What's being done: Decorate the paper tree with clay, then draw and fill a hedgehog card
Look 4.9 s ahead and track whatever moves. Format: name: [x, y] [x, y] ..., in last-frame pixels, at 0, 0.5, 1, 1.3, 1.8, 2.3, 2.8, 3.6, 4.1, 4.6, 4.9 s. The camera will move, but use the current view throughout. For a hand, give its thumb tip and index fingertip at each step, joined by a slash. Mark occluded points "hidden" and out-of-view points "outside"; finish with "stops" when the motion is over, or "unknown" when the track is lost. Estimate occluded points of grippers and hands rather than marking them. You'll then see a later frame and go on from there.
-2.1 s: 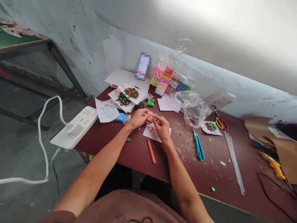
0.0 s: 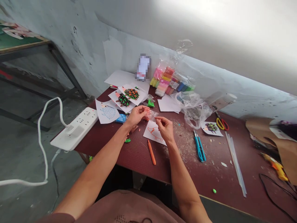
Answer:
small piece of peach clay: hidden hidden [157, 117] [156, 119] [155, 119] [155, 119] [155, 121] [154, 120] [154, 120] [153, 122] [154, 123]
left hand: [151, 111]/[149, 109] [153, 116]/[150, 115] [140, 114]/[144, 112] [142, 111]/[147, 108] [158, 119]/[154, 124] [157, 120]/[154, 124] [157, 124]/[155, 125] [155, 120]/[153, 124] [155, 121]/[154, 120] [154, 122]/[153, 122] [154, 123]/[153, 122]

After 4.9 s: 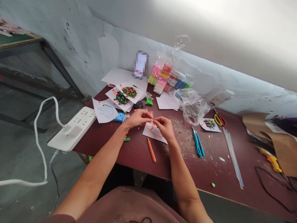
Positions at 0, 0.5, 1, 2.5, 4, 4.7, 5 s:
small piece of peach clay: [153, 121] [151, 125] [149, 127] stops
left hand: [153, 121]/[152, 120] [149, 121]/[149, 120] [146, 122]/[148, 123] [147, 124]/[147, 124] stops
right hand: [153, 120]/[153, 123] [149, 124]/[151, 127] [149, 124]/[151, 129] [155, 126]/[152, 126] [156, 132]/[150, 128] [154, 133]/[147, 127] [152, 133]/[148, 127]

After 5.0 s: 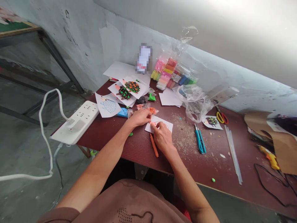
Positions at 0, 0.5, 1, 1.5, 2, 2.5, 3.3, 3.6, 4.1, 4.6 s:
right hand: [155, 129]/[150, 124] [154, 128]/[150, 124] [154, 129]/[150, 125] [154, 127]/[150, 124] [154, 127]/[148, 123] [154, 126]/[149, 124] [153, 125]/[148, 123] [159, 129]/[152, 125] [155, 129]/[149, 124] [160, 132]/[152, 127]

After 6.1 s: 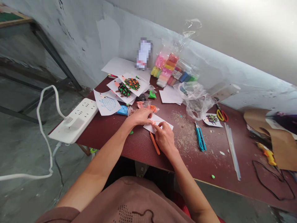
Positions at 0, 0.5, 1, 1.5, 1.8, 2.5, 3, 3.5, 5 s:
left hand: [153, 122]/[150, 119] [153, 122]/[150, 119] [152, 121]/[150, 119] [151, 121]/[150, 120] [148, 121]/[150, 120] stops
right hand: [158, 129]/[151, 125] [158, 129]/[151, 124] [157, 129]/[151, 123] [158, 129]/[151, 123] [152, 130]/[150, 126] [155, 131]/[148, 126] [157, 130]/[149, 123] [155, 129]/[149, 122] [158, 127]/[152, 124]

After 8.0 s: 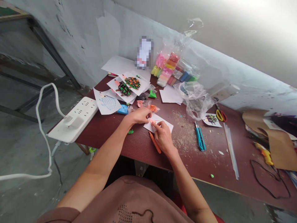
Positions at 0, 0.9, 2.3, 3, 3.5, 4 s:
right hand: [156, 129]/[150, 122] [157, 130]/[149, 123] [150, 131]/[150, 126] [153, 129]/[150, 123] [160, 128]/[153, 123] [160, 125]/[153, 124]

